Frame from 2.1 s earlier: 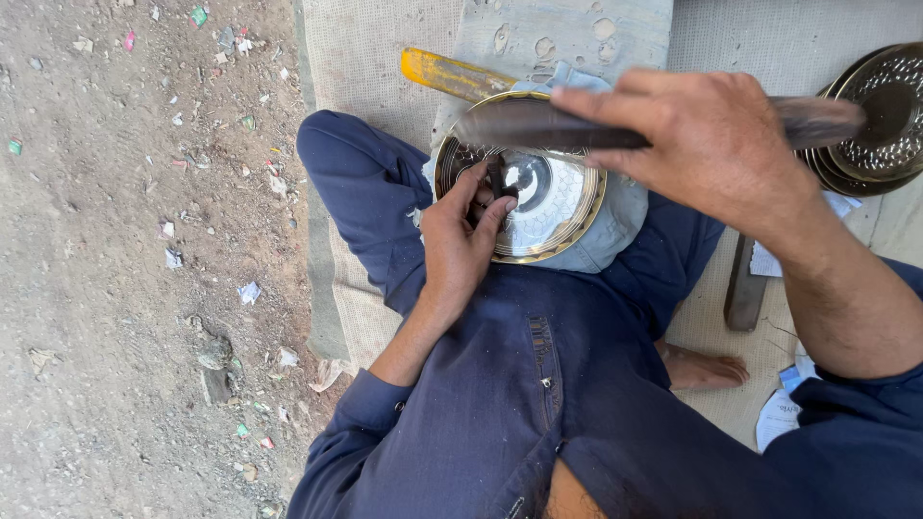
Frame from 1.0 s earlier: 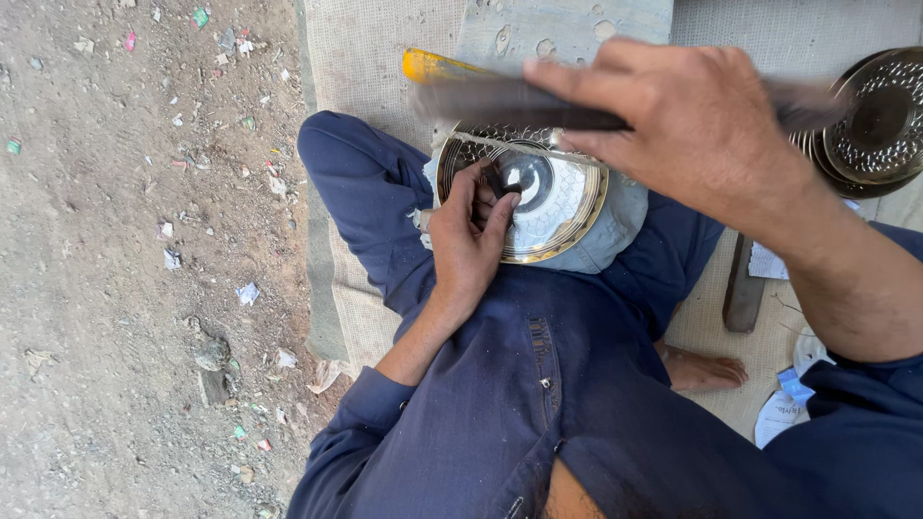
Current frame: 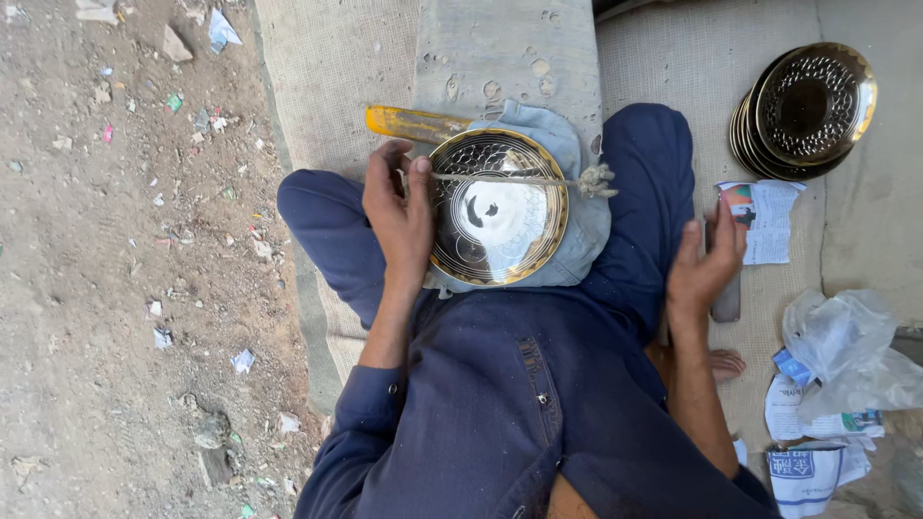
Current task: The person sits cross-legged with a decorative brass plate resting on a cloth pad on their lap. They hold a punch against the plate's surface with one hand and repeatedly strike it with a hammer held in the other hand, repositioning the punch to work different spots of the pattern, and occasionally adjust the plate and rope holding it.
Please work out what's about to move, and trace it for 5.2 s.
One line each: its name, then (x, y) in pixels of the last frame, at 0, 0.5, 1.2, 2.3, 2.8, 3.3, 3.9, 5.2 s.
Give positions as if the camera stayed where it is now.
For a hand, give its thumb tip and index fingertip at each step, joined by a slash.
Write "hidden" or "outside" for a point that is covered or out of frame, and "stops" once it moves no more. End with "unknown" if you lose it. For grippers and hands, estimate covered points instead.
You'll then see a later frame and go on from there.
dark wooden hammer stick: (693, 211) (684, 275) (684, 275) (710, 167) (614, 150) (638, 188) (664, 285) (649, 274)
small metal punch: hidden hidden hidden (459, 221) (457, 220) (490, 215) (529, 228) (529, 235)
left hand: (421, 160)/(409, 150) (431, 183)/(412, 171) (383, 207)/(373, 195) (487, 225)/(462, 196) (482, 221)/(453, 203) (510, 234)/(504, 189) (523, 253)/(554, 222) (526, 255)/(555, 219)
right hand: (695, 206)/(730, 177) (542, 185)/(563, 154) (659, 137)/(660, 117) (678, 176)/(702, 161) (561, 190)/(512, 116) (617, 219)/(605, 145) (628, 289)/(667, 245) (620, 298)/(650, 256)

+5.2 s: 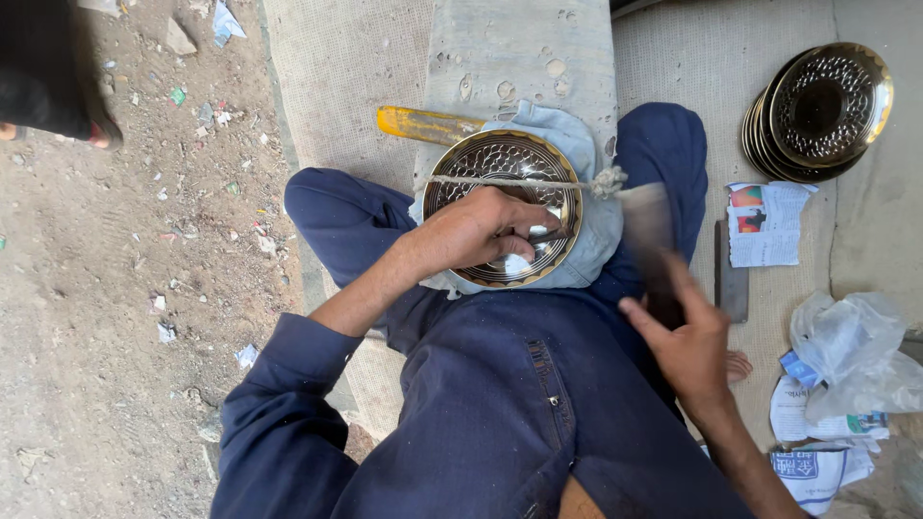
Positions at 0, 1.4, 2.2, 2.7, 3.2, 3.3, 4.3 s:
dark wooden hammer stick: (660, 277) (648, 245) (643, 149) (642, 141) (648, 142) (642, 143) (598, 128)
small metal punch: (539, 236) (524, 214) (468, 205) (466, 210) (488, 206) (489, 204) (468, 210)
left hand: (537, 256)/(566, 221) (520, 236)/(538, 195) (487, 219)/(461, 195) (487, 216)/(459, 193) (504, 226)/(487, 187) (503, 224)/(488, 186) (493, 217)/(458, 195)
right hand: (629, 300)/(660, 258) (622, 265)/(641, 206) (583, 184)/(534, 127) (572, 183)/(517, 117) (605, 180)/(564, 104) (605, 182)/(566, 104) (566, 173)/(528, 95)

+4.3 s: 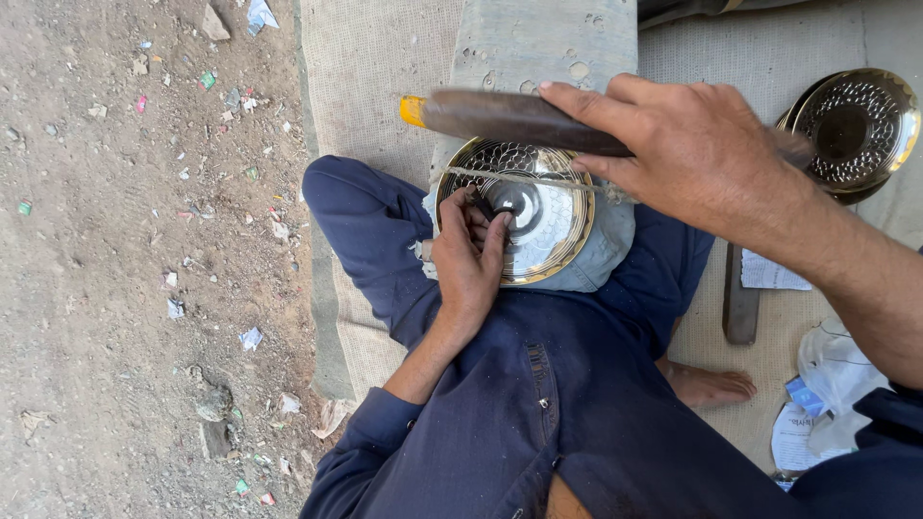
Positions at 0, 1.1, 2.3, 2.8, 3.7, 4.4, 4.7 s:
dark wooden hammer stick: (617, 130) (696, 245) (691, 289) (666, 268) (668, 205) (641, 139) (626, 140)
small metal punch: (482, 208) (542, 213) (556, 236) (529, 212) (514, 203) (483, 209) (487, 207)
left hand: (506, 216)/(472, 191) (541, 240)/(556, 193) (545, 252)/(577, 225) (530, 235)/(542, 197) (518, 230)/(517, 184) (500, 225)/(476, 193) (505, 222)/(478, 191)
right hand: (582, 175)/(550, 95) (654, 273)/(680, 197) (641, 297)/(670, 268) (638, 285)/(673, 227) (626, 237)/(618, 168) (598, 180)/(555, 119) (597, 182)/(565, 109)

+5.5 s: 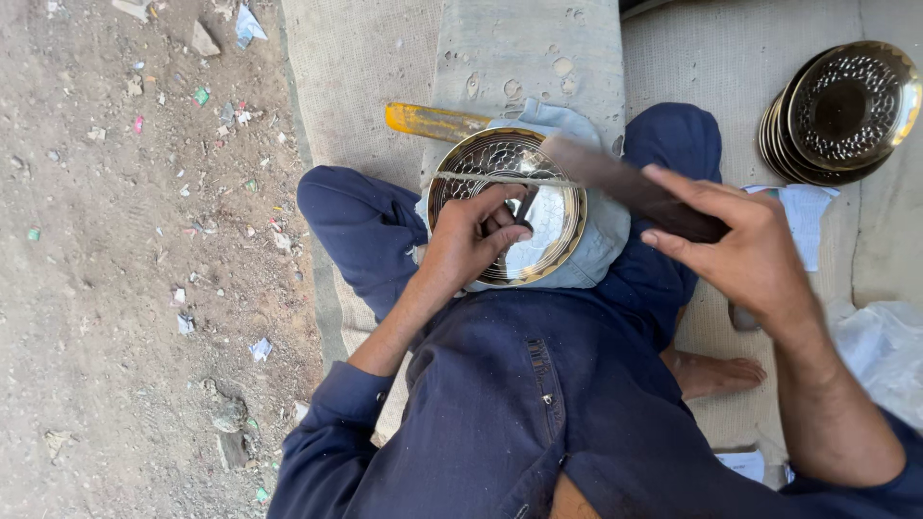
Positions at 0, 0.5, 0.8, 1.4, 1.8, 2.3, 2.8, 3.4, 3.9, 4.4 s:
dark wooden hammer stick: (678, 213) (674, 284) (658, 313) (672, 281) (651, 275) (687, 278) (682, 219) (624, 152) (703, 187) (704, 249)
small metal punch: (524, 206) (549, 238) (551, 258) (577, 289) (594, 310) (620, 341) (498, 215) (496, 211) (528, 213) (553, 230)
left hand: (531, 235)/(528, 191) (539, 263)/(568, 226) (536, 276)/(568, 252) (483, 262)/(472, 246) (514, 318)/(514, 302) (596, 360)/(592, 347) (516, 234)/(499, 204) (513, 231)/(490, 196) (535, 238)/(529, 193) (547, 256)/(569, 212)
right hand: (644, 242)/(648, 168) (650, 302)/(685, 253) (635, 325)/(660, 287) (645, 292)/(688, 250) (624, 287)/(662, 244) (656, 287)/(698, 252) (655, 234)/(690, 178) (587, 188)/(550, 117) (651, 220)/(625, 153) (667, 286)/(690, 224)

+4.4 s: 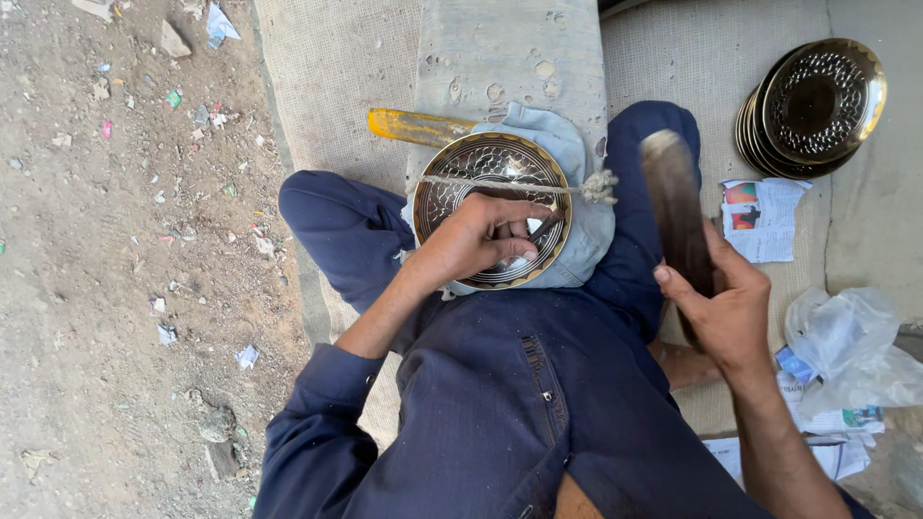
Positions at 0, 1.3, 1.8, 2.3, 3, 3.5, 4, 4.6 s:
dark wooden hammer stick: (687, 245) (641, 148) (599, 124) (662, 191) (649, 294) (648, 262) (630, 160) (648, 200)
small metal punch: (539, 231) (490, 208) (473, 216) (517, 214) (547, 259) (533, 236) (492, 208) (502, 213)
left hand: (534, 256)/(555, 212) (503, 233)/(486, 196) (492, 234)/(467, 203) (521, 243)/(519, 202) (533, 276)/(563, 244) (528, 259)/(549, 222) (502, 238)/(489, 198) (507, 243)/(500, 201)
right hand: (652, 282)/(672, 221) (596, 191)/(564, 131) (568, 169)/(522, 106) (633, 221)/(626, 148) (631, 309)/(652, 263) (627, 282)/(645, 230) (600, 200)/(585, 135) (619, 231)/(610, 168)

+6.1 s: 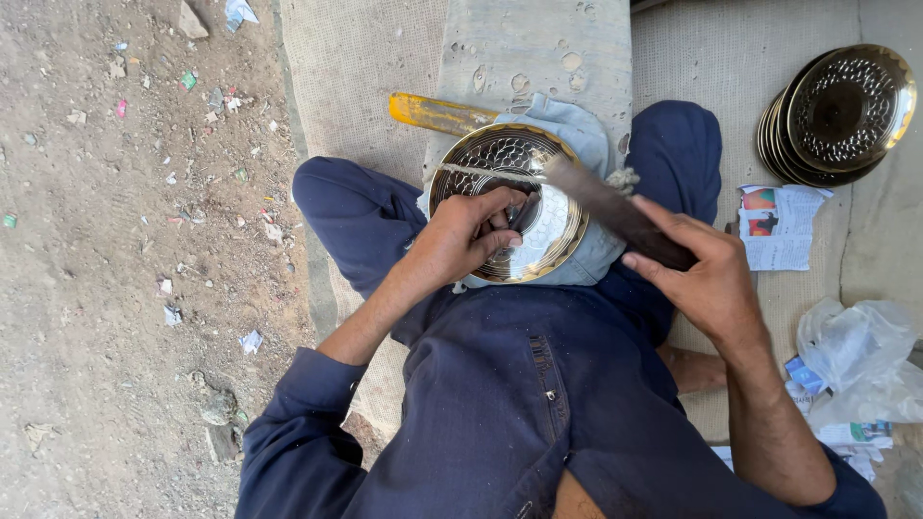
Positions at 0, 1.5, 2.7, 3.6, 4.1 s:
dark wooden hammer stick: (652, 238) (657, 250) (653, 254) (639, 168) (646, 275)
small metal punch: (522, 212) (522, 214) (488, 203) (471, 202) (521, 225)
left hand: (520, 243)/(527, 202) (517, 241)/(529, 203) (503, 224)/(514, 182) (484, 224)/(467, 181) (509, 248)/(537, 209)
right hand: (625, 263)/(637, 199) (626, 268)/(639, 208) (627, 273)/(654, 218) (586, 195)/(558, 132) (614, 290)/(641, 234)

